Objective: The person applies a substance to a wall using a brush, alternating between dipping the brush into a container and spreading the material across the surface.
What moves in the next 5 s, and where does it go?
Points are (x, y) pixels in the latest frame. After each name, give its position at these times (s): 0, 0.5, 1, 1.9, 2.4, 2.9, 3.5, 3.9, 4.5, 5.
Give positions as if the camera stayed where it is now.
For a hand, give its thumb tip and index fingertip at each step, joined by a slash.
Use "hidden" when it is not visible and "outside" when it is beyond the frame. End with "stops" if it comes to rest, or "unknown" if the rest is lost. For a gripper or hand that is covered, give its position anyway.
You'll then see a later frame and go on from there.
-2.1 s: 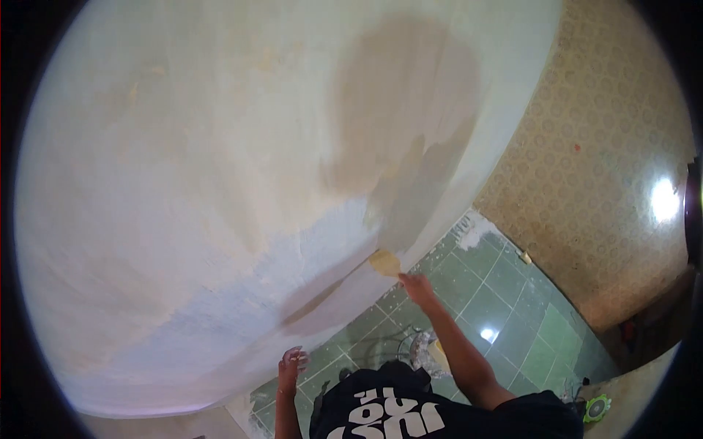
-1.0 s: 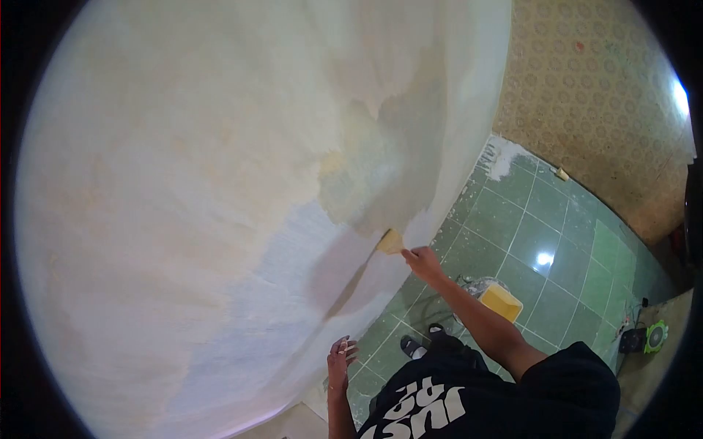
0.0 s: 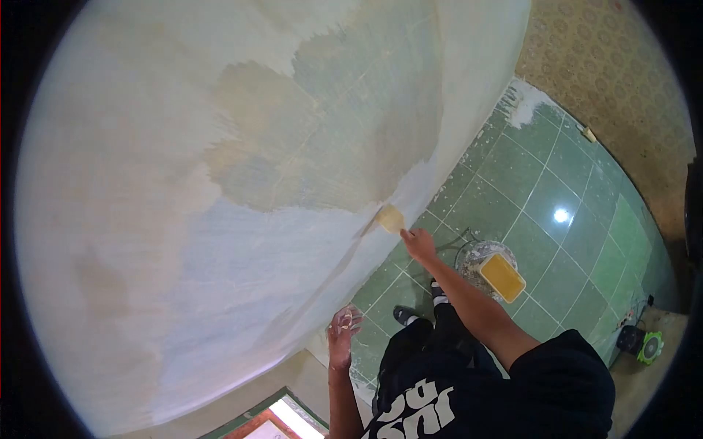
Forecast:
wide paint brush: (392, 221) (361, 206) (388, 213) (390, 219) (365, 199) (372, 210) (266, 156) (380, 223) (141, 10) (367, 152)
left hand: (349, 316)/(353, 308) (346, 322)/(349, 313) (344, 327)/(347, 318) (360, 312)/(361, 303) (362, 312)/(364, 304) (349, 325)/(353, 316) (338, 341)/(343, 329) (324, 346)/(329, 334) (317, 344)/(322, 330) (311, 341)/(318, 329)
right hand: (401, 232)/(410, 241) (381, 223)/(389, 235) (398, 220)/(407, 230) (402, 225)/(410, 236) (382, 210)/(393, 222) (385, 217)/(397, 230) (306, 190)/(346, 217) (390, 230)/(403, 243) (201, 8)/(317, 107) (391, 162)/(416, 188)

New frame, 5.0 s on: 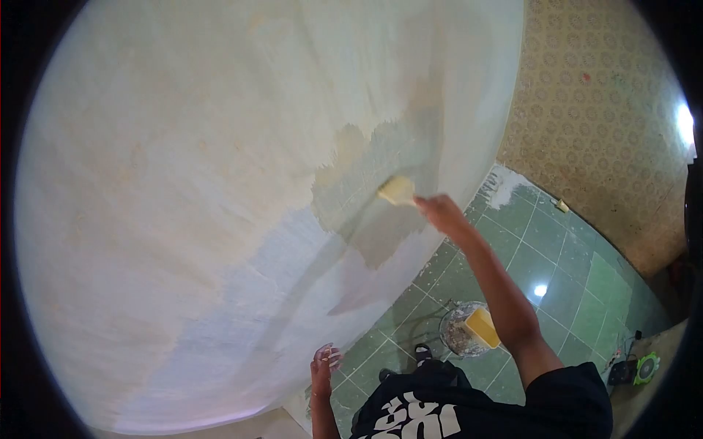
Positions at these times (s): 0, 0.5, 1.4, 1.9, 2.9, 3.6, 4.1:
wide paint brush: (401, 193) (386, 161) (336, 223) (357, 252) (503, 321) (486, 320) (489, 318)
left hand: (328, 352)/(331, 345) (330, 352)/(333, 346) (319, 366)/(324, 359) (311, 378)/(317, 372) (402, 348)/(402, 344) (411, 357)/(409, 355) (413, 364)/(408, 358)
right hand: (415, 198)/(427, 218) (404, 174)/(414, 201) (354, 239)/(367, 259) (367, 260)/(381, 273) (508, 326)/(511, 329) (491, 318)/(491, 321) (494, 319)/(494, 322)

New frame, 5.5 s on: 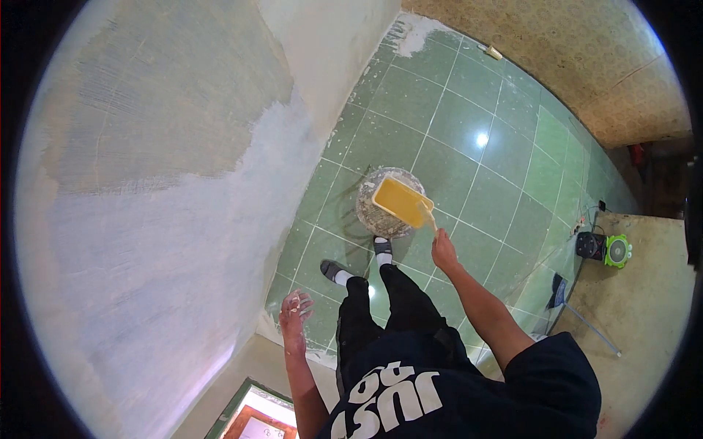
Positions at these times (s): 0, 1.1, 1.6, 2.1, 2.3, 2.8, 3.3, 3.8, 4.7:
wide paint brush: (429, 216) (425, 218) (426, 222) (428, 219) (428, 219) (427, 222) (366, 215) (70, 217) (48, 256)
left hand: (300, 303)/(298, 291) (298, 302)/(298, 290) (302, 299)/(302, 287) (304, 302)/(303, 289) (303, 299)/(303, 289) (293, 304)/(295, 293) (256, 326)/(260, 312) (201, 333)/(206, 318) (189, 307)/(193, 294)
right hand: (436, 238)/(439, 233) (434, 238)/(436, 235) (436, 238)/(440, 237) (437, 236)/(441, 230) (438, 238)/(441, 232) (439, 240)/(442, 234) (389, 231)/(391, 216) (87, 236)/(95, 237) (50, 274)/(69, 271)

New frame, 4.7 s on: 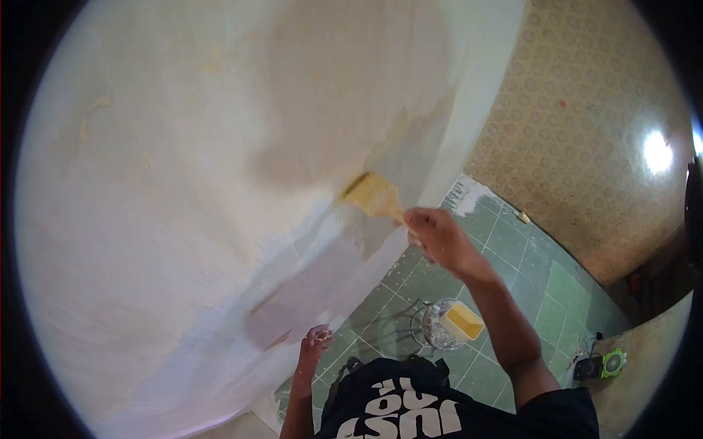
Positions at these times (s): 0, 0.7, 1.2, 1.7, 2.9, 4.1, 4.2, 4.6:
wide paint brush: (379, 200) (376, 273) (386, 174) (377, 267) (369, 257) (383, 237) (384, 233) (373, 264)
left hand: (324, 333)/(326, 326) (321, 344)/(323, 338) (324, 344)/(325, 335) (318, 341)/(322, 334) (309, 345)/(313, 338) (348, 332)/(348, 329) (351, 332)/(350, 329) (352, 328)/(349, 326)
right hand: (407, 212)/(397, 226) (390, 277)/(387, 284) (424, 205)/(410, 220) (396, 274)/(391, 284) (385, 267)/(383, 274) (399, 249)/(396, 258) (401, 248)/(398, 256) (384, 273)/(385, 279)

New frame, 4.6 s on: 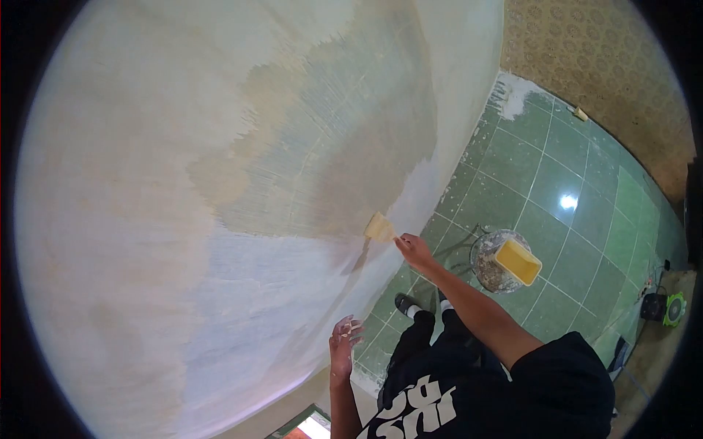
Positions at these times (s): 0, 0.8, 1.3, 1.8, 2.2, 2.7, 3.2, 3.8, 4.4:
wide paint brush: (382, 230) (375, 230) (360, 230) (390, 236) (369, 222) (373, 218) (391, 244) (316, 211) (333, 229)
right hand: (396, 240)/(401, 244) (388, 242)/(393, 246) (380, 244)/(386, 248) (398, 245)/(405, 250) (384, 236)/(388, 242) (388, 231)/(394, 239) (400, 250)/(408, 255) (341, 231)/(349, 239) (350, 241)/(362, 252)

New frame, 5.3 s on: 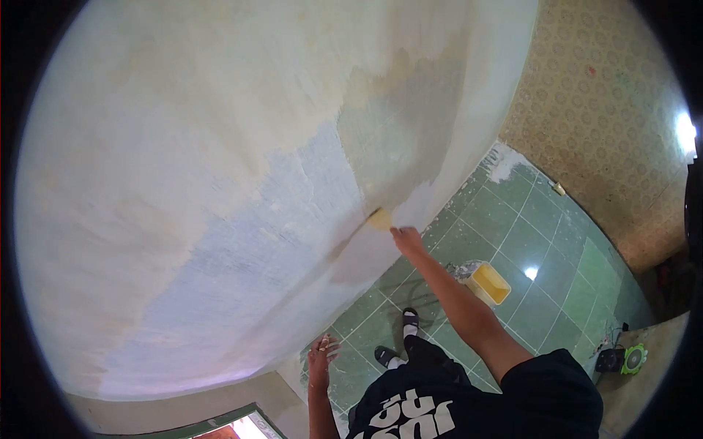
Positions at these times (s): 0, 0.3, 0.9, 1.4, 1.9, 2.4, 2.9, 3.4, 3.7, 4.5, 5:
wide paint brush: (382, 222) (378, 147) (506, 278) (501, 278) (495, 281) (506, 281) (504, 299) stops
left hand: (326, 341)/(331, 335) (338, 327)/(342, 320) (385, 333)/(385, 326) (444, 320)/(440, 319) (451, 316)/(447, 315) (457, 316)/(453, 313) (460, 318)/(456, 315) (467, 320)/(460, 318) (465, 322)/(459, 319) (460, 325)/(456, 322) (452, 326)/(448, 321)
right hand: (391, 230)/(397, 236) (397, 165)/(400, 182) (514, 288)/(514, 292) (507, 281)/(508, 282) (501, 282)/(500, 283) (514, 285)/(515, 287) (506, 314)/(509, 312) (507, 313)/(510, 314) (506, 312)/(509, 314) (510, 310)/(514, 308) (511, 312)/(514, 309)

